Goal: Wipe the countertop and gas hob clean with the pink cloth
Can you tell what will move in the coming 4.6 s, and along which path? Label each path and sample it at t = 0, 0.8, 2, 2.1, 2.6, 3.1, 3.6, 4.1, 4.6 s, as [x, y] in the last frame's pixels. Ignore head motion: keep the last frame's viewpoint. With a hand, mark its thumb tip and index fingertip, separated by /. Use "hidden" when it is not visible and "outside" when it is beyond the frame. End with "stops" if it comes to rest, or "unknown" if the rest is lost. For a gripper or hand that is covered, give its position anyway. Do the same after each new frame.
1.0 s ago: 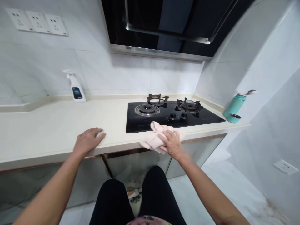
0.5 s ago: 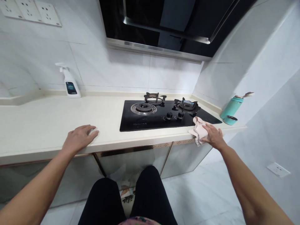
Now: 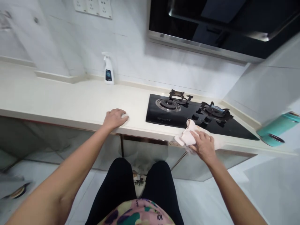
pink cloth: [191, 137] [138, 132] [85, 128] [101, 130] [144, 137] [88, 129] [105, 141] [124, 144] [149, 149]
left hand: [127, 116]/[126, 114] [148, 142]/[149, 126] [98, 137]/[96, 120] [114, 138]/[112, 122] [151, 144]/[153, 133] [97, 130]/[94, 122] [113, 138]/[109, 132] [129, 147]/[125, 140] [155, 154]/[153, 142]
right hand: [190, 143]/[190, 132] [158, 128]/[151, 127] [163, 140]/[166, 133] stops

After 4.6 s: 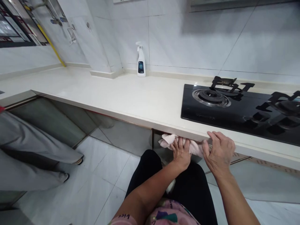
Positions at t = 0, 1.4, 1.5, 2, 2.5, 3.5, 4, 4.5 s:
pink cloth: [180, 144] [180, 141] [187, 143] [237, 159] [275, 168] [232, 159] [200, 151] [188, 149]
left hand: [187, 151]/[186, 139] [173, 146]/[179, 136] [175, 147]/[182, 139] [190, 150]/[199, 148] [189, 157]/[194, 157] [190, 146]/[187, 143] [200, 149]/[200, 152] [182, 145]/[180, 145]
right hand: [205, 142]/[208, 132] [177, 146]/[175, 137] [186, 149]/[184, 141] [227, 153]/[241, 151] [280, 163]/[295, 161] [230, 147]/[234, 147] unknown

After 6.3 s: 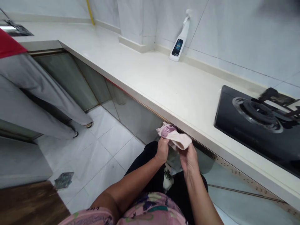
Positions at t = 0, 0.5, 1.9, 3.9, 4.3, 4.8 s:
pink cloth: [175, 136] [173, 140] [169, 133] [126, 104] [147, 117] [151, 120]
right hand: [187, 140]/[184, 137] [183, 140]/[185, 140] [199, 128]/[199, 123] [154, 116]/[149, 107] [155, 113]/[152, 111] [152, 112]/[151, 110]

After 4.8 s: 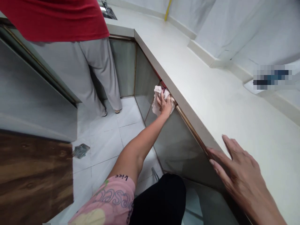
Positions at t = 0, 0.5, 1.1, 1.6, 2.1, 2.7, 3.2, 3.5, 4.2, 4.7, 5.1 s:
pink cloth: [190, 152] [191, 157] [161, 112] [164, 122] [167, 133] [159, 94] [189, 153] [191, 151] [196, 122] [187, 112] [202, 131]
right hand: [216, 161]/[208, 151] [217, 161]/[209, 152] [217, 163]/[209, 151] [216, 162]/[209, 150] [214, 162]/[208, 151] [213, 161]/[205, 151] [219, 159]/[208, 149] [237, 180]/[224, 166] [237, 177]/[225, 164] [257, 185]/[240, 168] [275, 189]/[254, 167]

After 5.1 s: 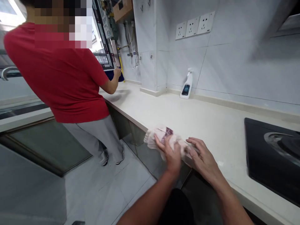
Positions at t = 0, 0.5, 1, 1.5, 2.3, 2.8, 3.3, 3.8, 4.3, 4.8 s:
pink cloth: [156, 137] [172, 148] [178, 150] [185, 146] [152, 145] [166, 144] [153, 128] [161, 132] [226, 177] [188, 150]
right hand: [189, 147]/[184, 142] [185, 150]/[183, 143] [193, 133]/[194, 137] [174, 151]/[178, 138] [160, 133]/[156, 131] [165, 140]/[164, 131] [145, 133]/[143, 121] [155, 139]/[152, 126] [235, 197]/[224, 176] [179, 158]/[175, 141]

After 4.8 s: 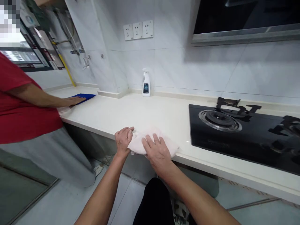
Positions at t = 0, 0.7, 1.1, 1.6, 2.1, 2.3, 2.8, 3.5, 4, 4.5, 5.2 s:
pink cloth: [152, 144] [233, 170] [197, 154] [263, 175] outside [252, 167] outside outside [240, 145] outside outside
left hand: [131, 131]/[134, 130] [130, 131]/[133, 132] [186, 136]/[188, 135] [191, 140]/[186, 135] [191, 140]/[187, 135] [190, 140]/[184, 135] [189, 139]/[185, 135] stops
right hand: [146, 154]/[141, 140] [223, 172]/[223, 161] [185, 163]/[187, 147] [254, 186]/[253, 168] [285, 191]/[293, 176] [244, 178]/[246, 162] outside outside [225, 137]/[224, 136] outside [298, 136]/outside

